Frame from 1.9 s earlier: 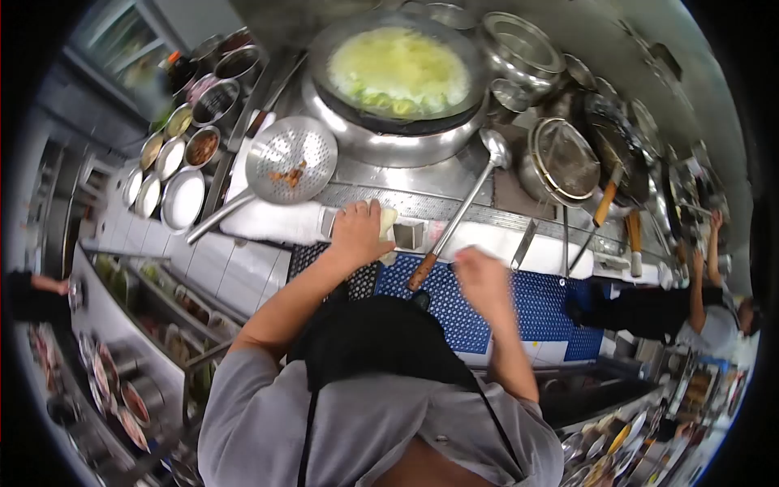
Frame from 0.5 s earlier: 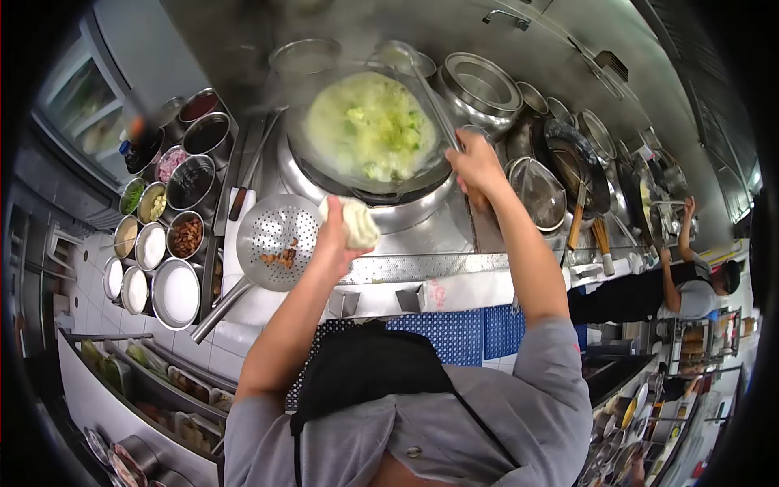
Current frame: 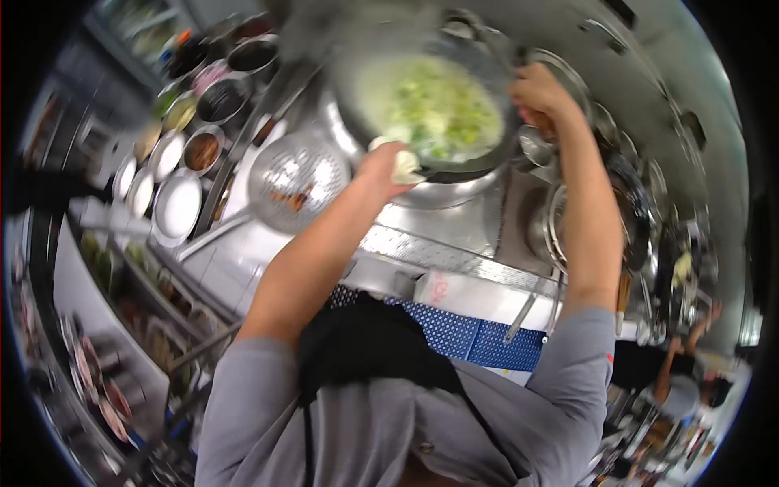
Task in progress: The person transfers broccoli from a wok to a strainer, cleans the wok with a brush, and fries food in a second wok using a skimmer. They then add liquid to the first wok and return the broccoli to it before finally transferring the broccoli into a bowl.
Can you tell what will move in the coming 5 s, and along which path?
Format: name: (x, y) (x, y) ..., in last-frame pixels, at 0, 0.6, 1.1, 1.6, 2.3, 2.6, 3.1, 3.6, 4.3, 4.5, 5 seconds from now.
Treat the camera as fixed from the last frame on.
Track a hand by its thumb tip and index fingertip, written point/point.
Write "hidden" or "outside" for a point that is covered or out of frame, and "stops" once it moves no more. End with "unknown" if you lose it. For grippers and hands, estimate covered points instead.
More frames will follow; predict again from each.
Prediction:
large black wok: (426, 103) (435, 121) (430, 159) (428, 172) (427, 172) (428, 171) (425, 169) (425, 160) (435, 131) (434, 124) (441, 130)
folded pale cloth: (400, 163) (390, 209) (360, 288) (352, 306) (345, 306) (342, 305) (335, 306) (331, 305) (332, 303) (346, 297) (350, 287)
long steel ladle with wooden handle: (502, 63) (509, 77) (513, 145) (513, 180) (515, 166) (509, 157) (491, 143) (472, 104) (428, 24) (444, 37) (373, 252)
broccoli florets: (432, 107) (427, 120) (400, 168) (372, 177) (363, 178) (358, 179) (349, 183) (328, 183) (292, 191) stops
left hand: (407, 146)/(407, 147) (394, 191)/(396, 194) (363, 272)/(367, 272) (353, 290)/(359, 291) (347, 290)/(352, 290) (343, 290)/(348, 291) (337, 291)/(342, 293) (334, 291)/(339, 294) (336, 291)/(354, 299) (351, 289)/(362, 289) (357, 277)/(363, 281)
right hand: (513, 89)/(518, 95) (522, 106)/(533, 114) (523, 196)/(531, 204) (508, 222)/(509, 215) (509, 222)/(508, 202) (505, 218)/(501, 201) (488, 219)/(498, 214) (465, 171)/(463, 142) (367, 126)/(393, 28) (416, 136)/(434, 36) (378, 338)/(406, 297)

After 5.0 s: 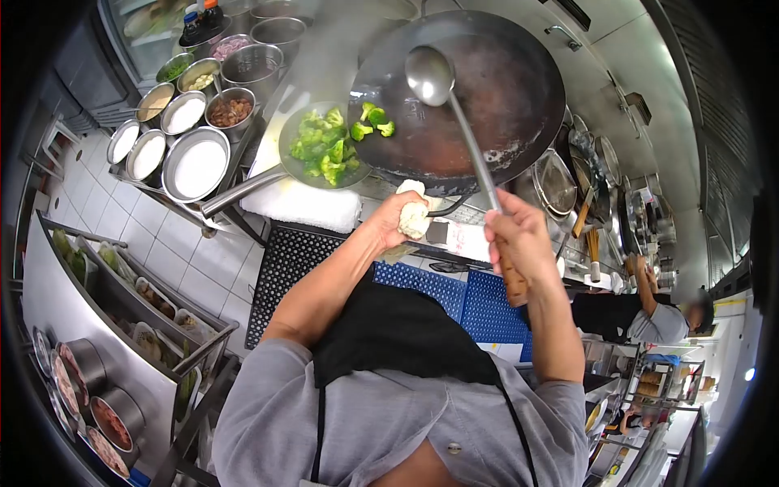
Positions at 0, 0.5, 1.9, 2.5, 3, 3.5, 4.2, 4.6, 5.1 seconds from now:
large black wok: (456, 100) (461, 111) (438, 81) stops
folded pale cloth: (414, 213) (416, 219) (422, 123) (271, 184) (279, 236) (328, 229) (447, 92) (457, 79) (459, 79)
long steel ladle with wooden handle: (471, 152) (412, 174) (570, 104) (554, 97) (530, 95) (506, 123) (534, 102) (609, 102) (573, 79)
perforated steel strainer: (325, 145) (325, 145) (325, 145) (316, 151) (326, 154) (321, 117) (454, 60) (466, 46) (471, 49)
broccoli florets: (326, 144) (326, 144) (326, 144) (317, 149) (325, 154) (321, 119) (454, 61) (468, 46) (473, 50)
left hand: (423, 201)/(426, 205) (429, 197)/(435, 203) (428, 109)/(429, 114) (285, 192)/(265, 166) (289, 235)/(277, 224) (337, 227)/(328, 207) (456, 83)/(450, 89) (467, 71)/(458, 76) (467, 69)/(459, 76)
right hand: (488, 214)/(489, 192) (435, 240)/(427, 214) (562, 129)/(559, 127) (559, 93)/(560, 97) (557, 104)/(532, 94) (533, 141)/(511, 134) (533, 138)/(531, 125) (608, 114)/(602, 97) (579, 101)/(570, 95)

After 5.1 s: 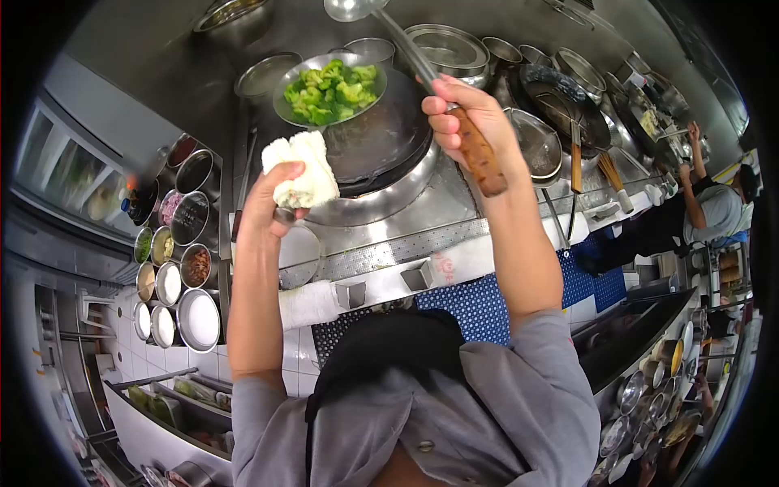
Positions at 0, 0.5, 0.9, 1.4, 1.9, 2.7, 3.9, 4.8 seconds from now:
folded pale cloth: (302, 170) (311, 186) (307, 208) (319, 195) (340, 151) (326, 186) (259, 341) (234, 334)
long steel ladle with wooden handle: (414, 61) (419, 84) (466, 66) (463, 63) (416, 107) (423, 60) (475, 215) (490, 226)
perforated steel strainer: (330, 90) (340, 88) (329, 104) (332, 97) (355, 99) (344, 61) (257, 199) (284, 252)
broccoli florets: (330, 93) (340, 91) (329, 108) (332, 102) (353, 104) (344, 65) (259, 199) (285, 249)
left hand: (296, 160)/(307, 159) (303, 178)/(317, 172) (301, 201)/(307, 188) (315, 194)/(316, 180) (340, 143)/(347, 144) (324, 180)/(333, 164) (255, 348)/(253, 314) (235, 336)/(227, 302)
right hand: (441, 82)/(427, 82) (450, 100)/(439, 100) (463, 80)/(465, 83) (473, 57)/(476, 62) (441, 110)/(420, 118) (450, 79)/(447, 80) (465, 264)/(478, 241) (519, 279)/(530, 274)

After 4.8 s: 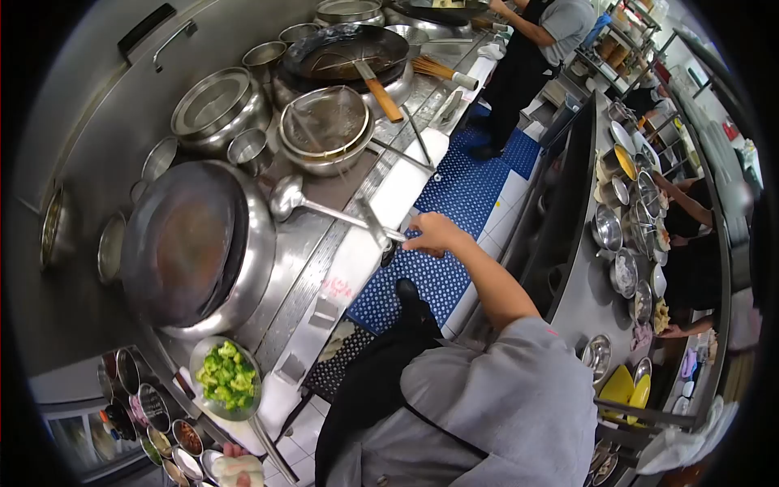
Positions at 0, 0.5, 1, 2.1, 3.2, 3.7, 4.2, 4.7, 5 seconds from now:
large black wok: (183, 243) (183, 243) (183, 243) (173, 257) (166, 261) stops
folded pale cloth: (239, 470) (257, 340) (272, 399) (226, 303) (220, 381) (236, 430) (232, 431) (239, 423) (206, 326)
bamboo wok brush: (443, 72) (443, 72) (440, 70) (191, 256) (168, 268) (178, 260) (209, 193) (191, 252) (158, 267)
left hand: (238, 473)/(217, 452) (248, 326)/(234, 329) (269, 387)/(263, 391) (235, 313)/(217, 304) (230, 373)/(214, 368) (238, 424)/(227, 418) (228, 427)/(222, 419) (232, 419)/(229, 411) (178, 327)/(198, 315)
right hand: (405, 243)/(414, 227) (458, 91)/(465, 88) (459, 86)/(462, 76) (210, 247)/(194, 236) (178, 269)/(171, 255) (187, 254)/(187, 248) (220, 187)/(213, 183) (206, 241)/(198, 237) (169, 274)/(168, 264)

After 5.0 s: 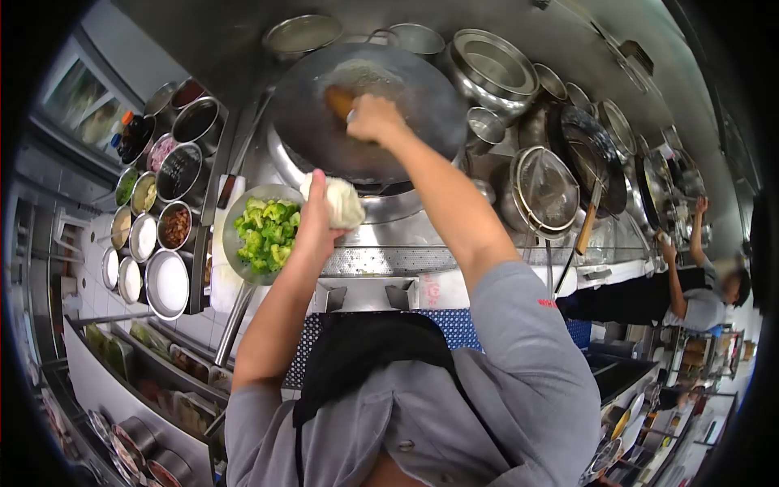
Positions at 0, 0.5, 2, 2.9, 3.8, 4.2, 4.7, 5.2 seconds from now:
folded pale cloth: (338, 202) (353, 189) (310, 250) (338, 194) (303, 274) (290, 314) (339, 317) (368, 324)
bamboo wok brush: (344, 105) (395, 84) (397, 198) (458, 177) (445, 53) (425, 128) (448, 244) (447, 254)
left hand: (318, 172)/(339, 184) (358, 168)/(357, 172) (332, 249)/(308, 219) (345, 180)/(339, 179) (301, 275)/(322, 247) (286, 321)/(309, 293) (335, 326)/(362, 308) (370, 334)/(380, 305)
right hand: (356, 126)/(361, 117) (407, 104)/(413, 98) (415, 265)/(431, 225) (466, 264)/(487, 225) (451, 86)/(460, 72) (446, 143)/(449, 131) (432, 285)/(454, 277) (579, 240)/(588, 236)

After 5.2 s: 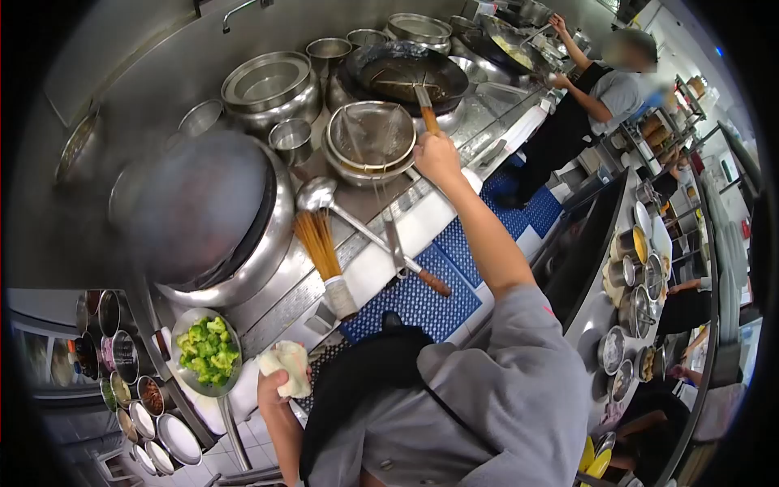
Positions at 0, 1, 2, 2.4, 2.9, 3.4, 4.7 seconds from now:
folded pale cloth: (286, 368) (330, 339) (330, 337) (344, 327) (343, 335) (343, 323) (365, 338)
mesh skimmer with wooden handle: (410, 80) (408, 68) (421, 67) (406, 65) (396, 70) (394, 67) (394, 76)
left hand: (285, 375)/(292, 345) (336, 339)/(323, 317) (339, 342)/(328, 319) (354, 330)/(341, 307) (352, 338)/(340, 316) (351, 326)/(339, 304) (375, 344)/(367, 338)
right hand: (417, 149)/(424, 138) (441, 103)/(440, 104) (506, 117)/(497, 100) (480, 111)/(472, 103) (453, 100)/(447, 102) (464, 113)/(455, 105) (446, 102)/(438, 107)

